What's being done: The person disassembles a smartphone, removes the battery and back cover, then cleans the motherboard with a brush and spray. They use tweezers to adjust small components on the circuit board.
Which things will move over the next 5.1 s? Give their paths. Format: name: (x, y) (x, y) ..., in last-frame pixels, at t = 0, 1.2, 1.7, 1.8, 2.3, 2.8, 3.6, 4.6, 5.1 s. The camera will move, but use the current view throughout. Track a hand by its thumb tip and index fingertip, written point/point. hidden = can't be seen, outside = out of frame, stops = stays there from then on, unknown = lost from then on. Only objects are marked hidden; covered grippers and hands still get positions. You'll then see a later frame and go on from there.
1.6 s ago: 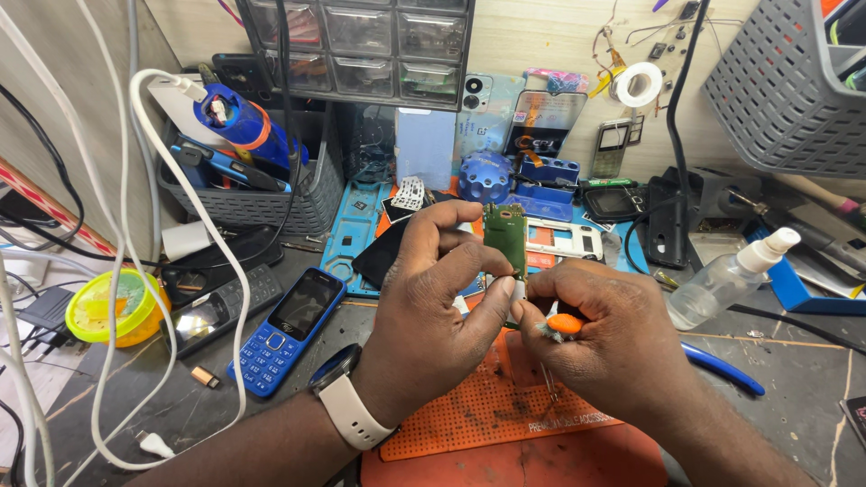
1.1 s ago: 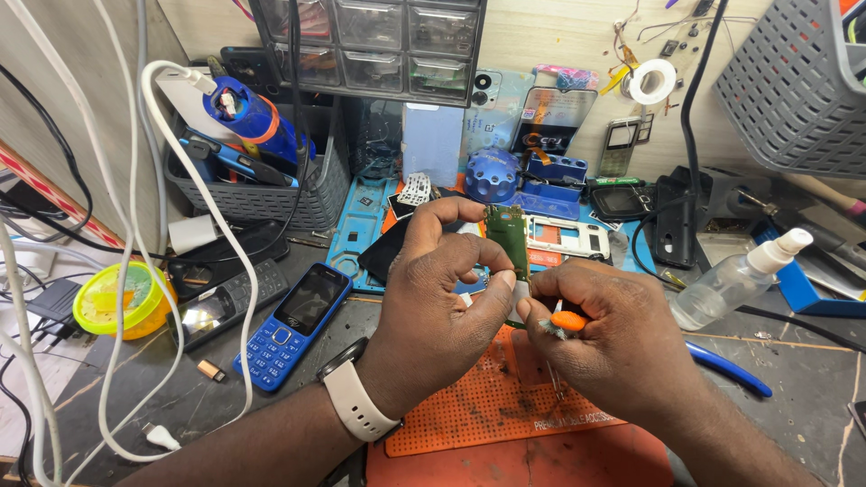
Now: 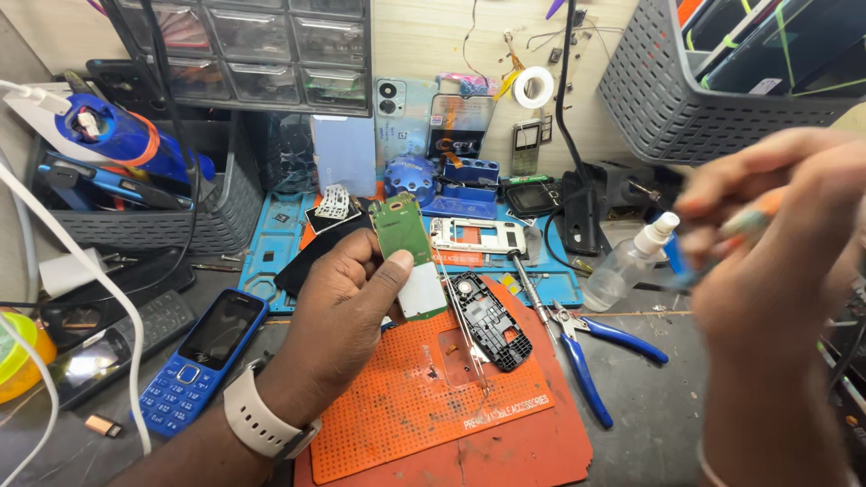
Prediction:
green phone circuit board: (407, 256) (403, 261) (388, 250) (380, 255) (378, 244) (399, 259) (418, 290) (415, 284) (398, 291)
orange and blue toothbrush: (748, 221) hidden (455, 258) (443, 278) (463, 315) (480, 292) (476, 287) (490, 273) (467, 291)
left hand: (407, 256)/(421, 262) (403, 257)/(413, 263) (386, 255)/(398, 245) (376, 251)/(393, 245) (366, 247)/(381, 247) (389, 270)/(406, 255) (419, 315)/(420, 286) (406, 314)/(423, 277) (407, 278)/(430, 269)
right hand: (725, 164)/(712, 192) (644, 200)/(651, 220) (435, 263)/(419, 240) (420, 279)/(414, 259) (410, 302)/(405, 286) (424, 273)/(425, 259) (434, 265)/(432, 245) (450, 251)/(453, 239) (423, 285)/(421, 260)

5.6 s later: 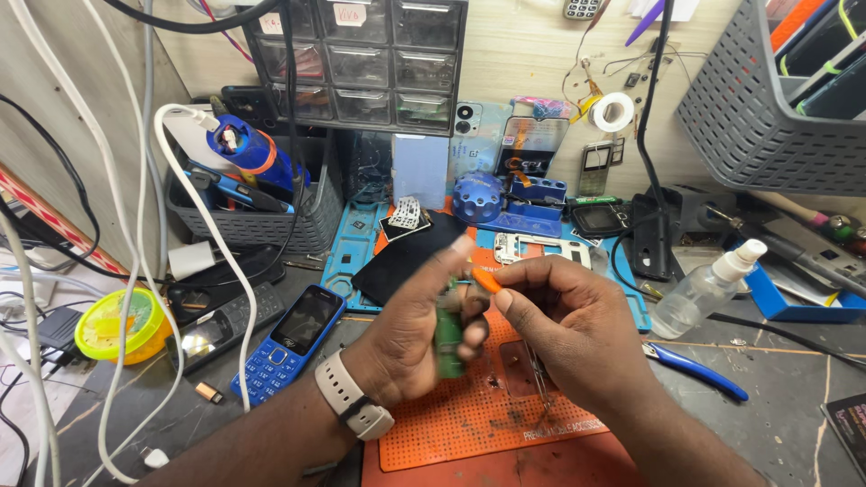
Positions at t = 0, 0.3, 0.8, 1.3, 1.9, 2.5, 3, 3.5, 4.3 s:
green phone circuit board: (449, 330) (456, 326) (463, 347) (460, 336) (466, 344) (474, 365) (462, 351) (471, 367) (462, 341)
orange and blue toothbrush: (541, 311) (560, 307) (542, 317) (553, 322) (550, 328) (543, 331) (546, 328) (543, 333) (550, 328)
left hand: (460, 243)/(486, 275) (438, 235)/(493, 291) (436, 242)/(508, 315) (429, 244)/(503, 308) (444, 250)/(502, 317) (477, 256)/(518, 341) (446, 251)/(498, 324) (470, 260)/(512, 340) (440, 250)/(499, 317)
right hand: (507, 297)/(497, 279) (525, 293)/(522, 274) (508, 301)/(499, 287) (511, 303)/(505, 290) (508, 309)/(502, 295) (508, 314)/(498, 303) (503, 312)/(500, 299) (502, 316)/(498, 304) (508, 310)/(502, 295)

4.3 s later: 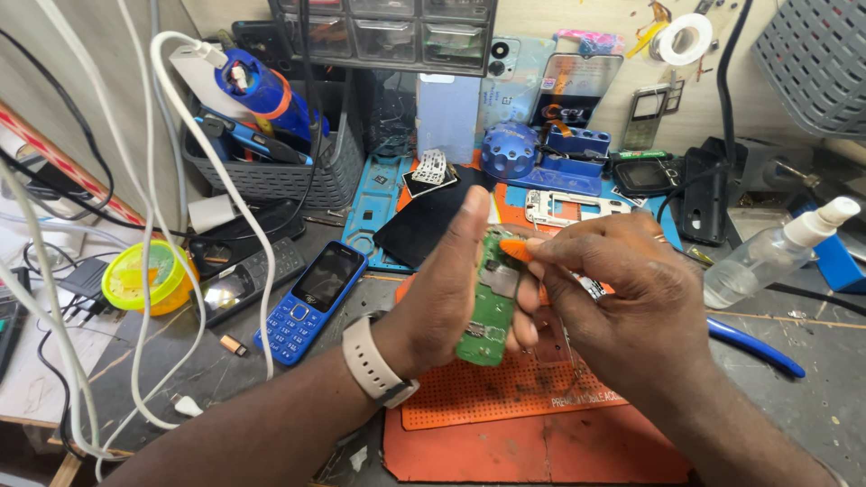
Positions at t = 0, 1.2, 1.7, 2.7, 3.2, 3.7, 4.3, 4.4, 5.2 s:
green phone circuit board: (491, 299) (472, 269) (470, 269) (477, 278) (474, 277) (479, 273) (473, 274) (472, 270) (472, 252)
orange and blue toothbrush: (591, 287) (546, 293) (562, 275) (556, 281) (533, 300) (558, 282) (568, 303) (602, 277) (641, 372)
left hand: (470, 199)/(533, 275) (443, 186)/(511, 218) (436, 185)/(504, 213) (446, 194)/(511, 228) (445, 194)/(512, 225) (452, 192)/(515, 226) (446, 189)/(511, 220) (445, 186)/(509, 215) (421, 181)/(485, 200)
right hand: (543, 267)/(538, 250) (521, 331)/(491, 325) (543, 325)/(510, 326) (515, 313)/(497, 297) (510, 340)/(482, 334) (528, 307)/(496, 302) (538, 297)/(517, 277) (567, 265)/(564, 250) (356, 463)/(355, 430)

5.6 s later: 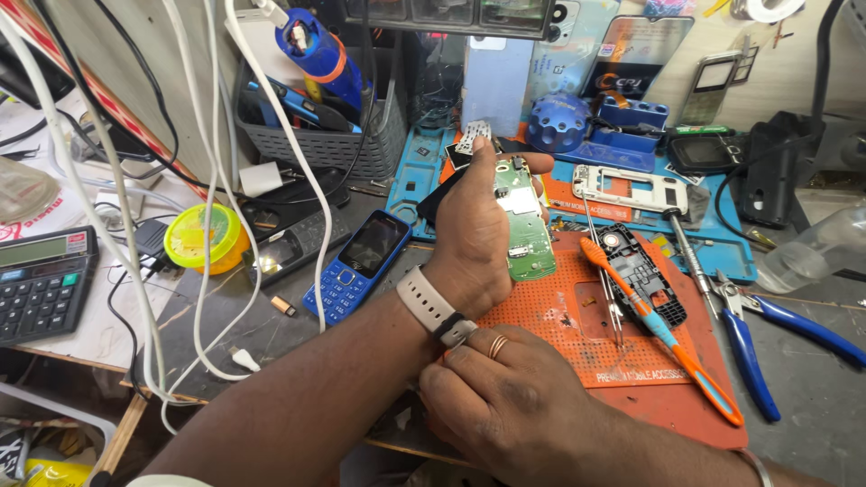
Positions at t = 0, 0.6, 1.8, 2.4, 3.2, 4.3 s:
green phone circuit board: (522, 219) (524, 241) (570, 219) (553, 210) (549, 209) (567, 216)
metal tweezers: (604, 277) (604, 277) (697, 245) (759, 254) (719, 243) (743, 248)
left hand: (479, 141)/(544, 165) (520, 155)/(544, 181) (546, 170)/(541, 155) (564, 210)/(566, 183) (553, 211)/(553, 198) (570, 222)/(580, 205)
right hand: (433, 407)/(438, 394) (543, 323)/(593, 311) (628, 242)/(626, 220) (690, 212)/(677, 183) (654, 242)/(644, 226) (632, 256)/(640, 250)

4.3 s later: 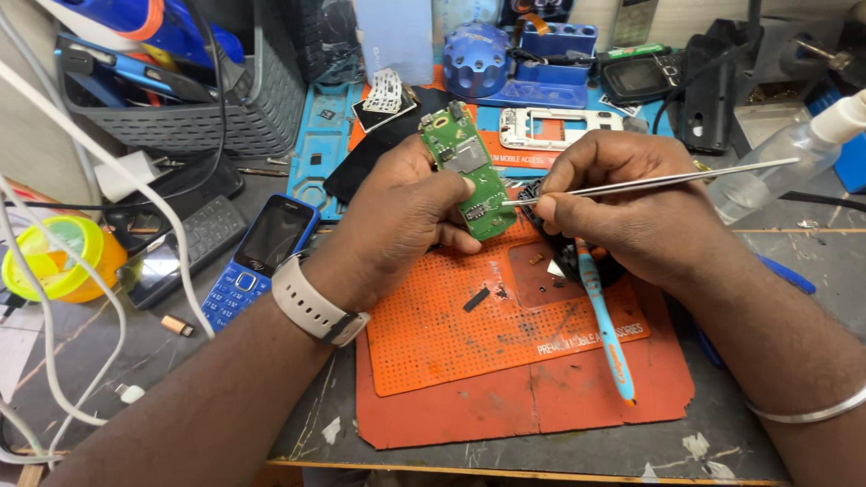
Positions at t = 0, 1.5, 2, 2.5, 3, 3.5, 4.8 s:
metal tweezers: (649, 183) (648, 183) (640, 182) (643, 179) (643, 180) (641, 182) (633, 189)

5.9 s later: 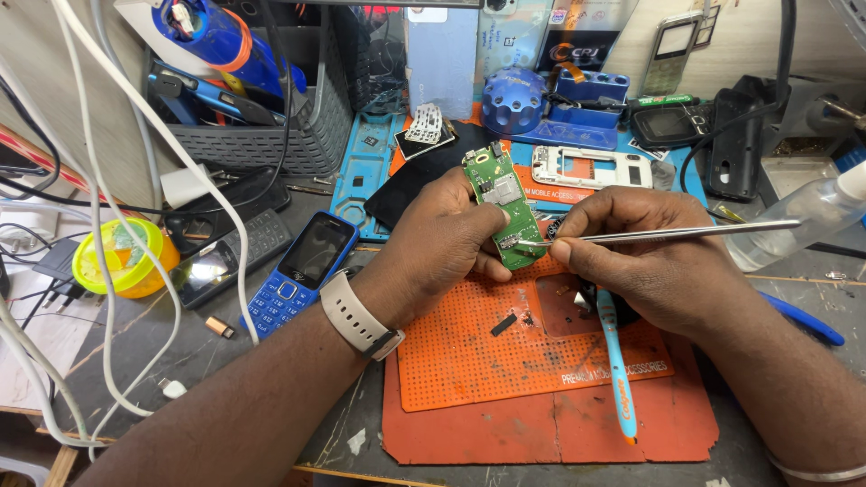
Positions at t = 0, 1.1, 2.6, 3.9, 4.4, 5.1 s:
green phone circuit board: (503, 206) (503, 208) (517, 218) (509, 217) (508, 209) (499, 208)
metal tweezers: (660, 234) (654, 234) (684, 212) (594, 307) (597, 293) (650, 245)
left hand: (503, 213)/(513, 193) (502, 217)/(513, 192) (519, 236)/(525, 200) (516, 221)/(532, 193) (519, 214)/(535, 190) (504, 216)/(517, 186)
right hand: (563, 250)/(565, 247) (558, 246)/(557, 244) (607, 201)/(597, 187) (555, 277)/(536, 217) (554, 263)/(534, 212) (584, 223)/(579, 199)

